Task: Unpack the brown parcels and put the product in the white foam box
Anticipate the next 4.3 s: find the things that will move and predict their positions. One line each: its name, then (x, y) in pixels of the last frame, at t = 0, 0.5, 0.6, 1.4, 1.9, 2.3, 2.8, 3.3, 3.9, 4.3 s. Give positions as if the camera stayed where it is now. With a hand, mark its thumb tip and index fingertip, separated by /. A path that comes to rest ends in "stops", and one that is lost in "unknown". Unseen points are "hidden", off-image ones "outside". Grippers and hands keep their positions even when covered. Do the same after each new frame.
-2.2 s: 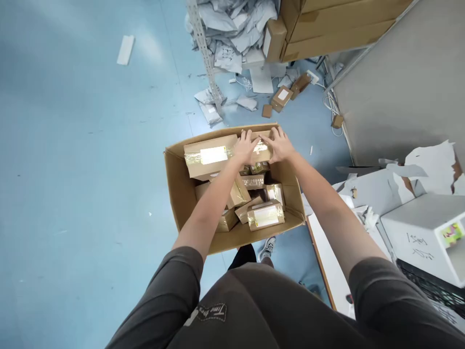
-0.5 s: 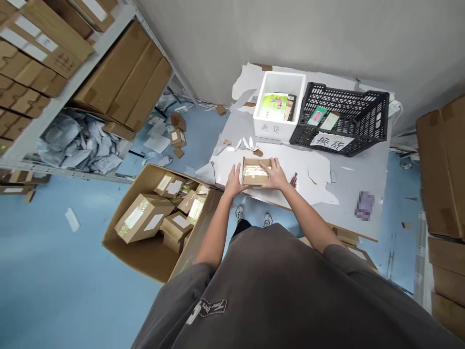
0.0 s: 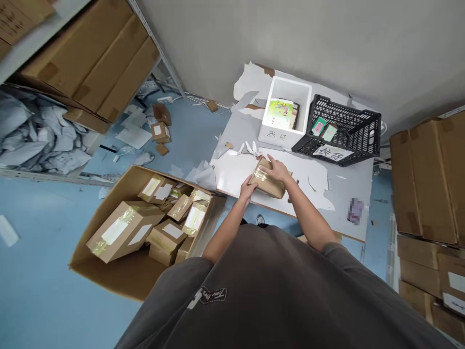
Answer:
small taped brown cardboard parcel: (270, 178) (266, 160) (266, 164) (269, 176) (269, 172) (271, 170) (267, 166) (270, 168) (274, 157) (270, 171)
left hand: (259, 183)/(253, 174) (257, 177)/(260, 168) (256, 182)/(259, 171) (263, 175)/(260, 156) (261, 193)/(259, 171) (266, 169)/(259, 152) (261, 185)/(258, 168) (262, 168)/(256, 153) (266, 171)/(263, 156) (262, 164)/(254, 147)
right hand: (259, 168)/(267, 155) (268, 181)/(278, 165) (267, 186)/(273, 171) (278, 170)/(280, 157) (273, 191)/(277, 174) (279, 171)/(289, 156) (273, 178)/(279, 164) (280, 172)/(283, 159) (277, 175)/(281, 161) (279, 163)/(288, 147)

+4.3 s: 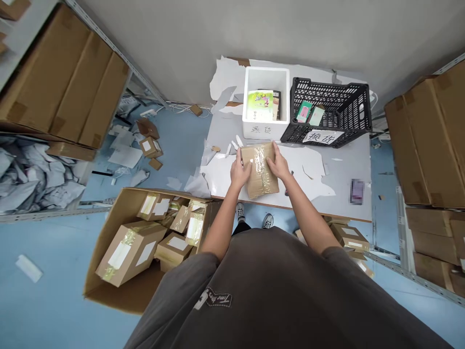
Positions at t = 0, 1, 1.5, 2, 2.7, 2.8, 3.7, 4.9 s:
small taped brown cardboard parcel: (259, 170) (254, 168) (256, 168) (255, 169) (254, 169) (255, 171) (257, 169) (249, 179)
red and black utility knife: (290, 181) (289, 183) (294, 178) (254, 158) (258, 170) (261, 173) (285, 178) (284, 195)
left hand: (249, 164)/(238, 148) (254, 185)/(238, 159) (258, 184)/(244, 161) (255, 183)/(247, 160) (252, 183)/(246, 160) (251, 182)/(247, 161) (252, 188)/(265, 178) (254, 201)/(260, 178)
right hand: (267, 159)/(274, 141) (290, 183)/(291, 183) (292, 178)/(294, 176) (252, 159)/(254, 159) (257, 177)/(259, 173) (261, 182)/(263, 178) (274, 180)/(284, 178) (272, 189)/(276, 194)

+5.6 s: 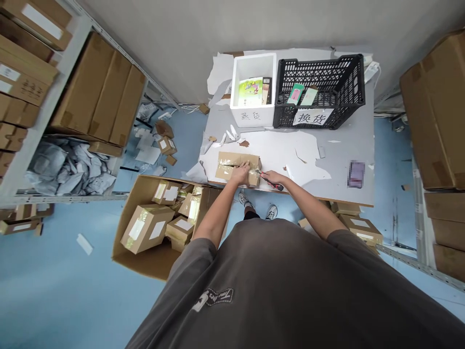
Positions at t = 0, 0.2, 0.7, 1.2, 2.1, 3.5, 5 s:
red and black utility knife: (272, 182) (270, 182) (267, 183) (266, 186) (270, 177) (274, 171) (268, 145)
left hand: (247, 188)/(252, 170) (246, 188)/(252, 171) (244, 189)/(251, 176) (244, 188)/(249, 175) (247, 169)/(249, 157) (246, 168)/(248, 161) (246, 168)/(234, 162)
right hand: (259, 175)/(262, 180) (258, 175)/(262, 180) (256, 177)/(263, 182) (253, 178)/(261, 185) (263, 177)/(264, 177) (273, 171)/(273, 169) (260, 149)/(269, 147)

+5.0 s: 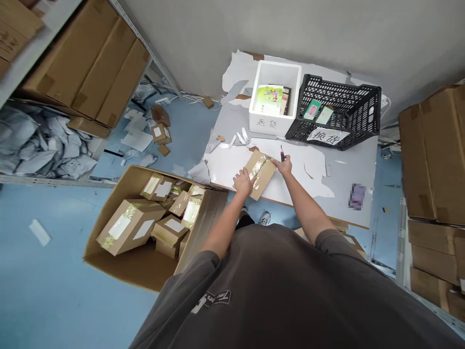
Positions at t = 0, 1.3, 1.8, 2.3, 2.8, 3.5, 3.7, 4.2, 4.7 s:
red and black utility knife: (283, 157) (286, 183) (286, 188) (291, 192) (282, 187) (294, 186) (287, 189) (287, 160) (281, 189)
left hand: (258, 176)/(245, 168) (259, 196)/(263, 182) (258, 197)/(262, 182) (265, 182)/(266, 169) (267, 179)/(267, 170) (268, 180)/(267, 171) (262, 179)/(260, 168) (257, 182)/(245, 172) (262, 183)/(255, 174)
right hand: (274, 160)/(282, 159) (279, 179)/(282, 183) (275, 187)/(281, 189) (280, 191)/(287, 194) (278, 187)/(279, 186) (291, 186)/(291, 186) (278, 187)/(283, 189) (276, 164)/(285, 163) (276, 180)/(275, 178)

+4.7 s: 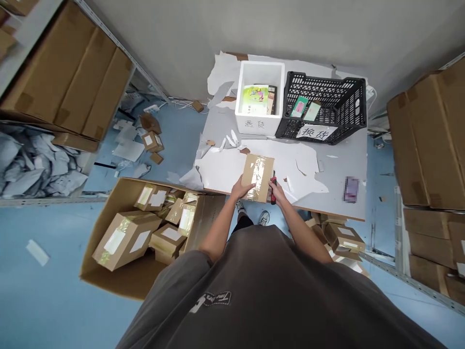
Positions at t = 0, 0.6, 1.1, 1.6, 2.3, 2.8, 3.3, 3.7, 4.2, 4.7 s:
small taped brown cardboard parcel: (257, 178) (246, 172) (243, 169) (245, 171) (245, 170) (245, 170) (247, 169) (246, 174) stops
red and black utility knife: (273, 189) (274, 179) (269, 178) (260, 177) (243, 156) (252, 163) (263, 169) (271, 175) (271, 175) (276, 192)
left hand: (254, 184)/(247, 176) (232, 177)/(233, 177) (237, 177)/(244, 181) (240, 176)/(230, 161) (245, 182)/(237, 161) (244, 181)/(235, 160) (244, 180)/(232, 159) (246, 186)/(230, 168) (250, 190)/(255, 178) (250, 196)/(256, 177)
right hand: (267, 180)/(268, 179) (267, 171)/(268, 173) (259, 172)/(262, 175) (253, 168)/(253, 173) (235, 161)/(240, 157) unknown

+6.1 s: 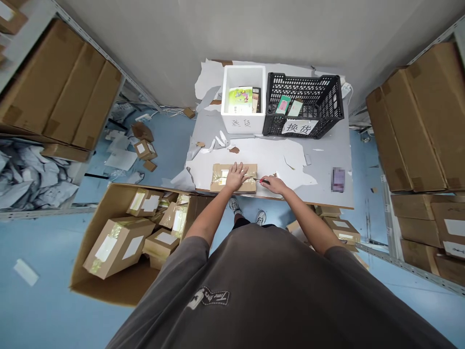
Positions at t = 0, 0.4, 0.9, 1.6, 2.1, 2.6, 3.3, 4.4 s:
red and black utility knife: (266, 182) (268, 180) (270, 178) (251, 153) (258, 177) (264, 170) (265, 191) (258, 183)
left hand: (249, 181)/(248, 168) (248, 181)/(248, 172) (247, 180)/(247, 172) (234, 189)/(228, 181) (232, 189)/(241, 186) (239, 193)/(242, 177) (243, 193)/(243, 176) (243, 177)/(243, 169)
right hand: (261, 183)/(261, 181) (261, 182)/(262, 180) (266, 180)/(267, 178) (244, 157)/(251, 155) (249, 182)/(256, 179) (255, 166)/(259, 172) (248, 188)/(257, 188) (255, 185)/(256, 183)

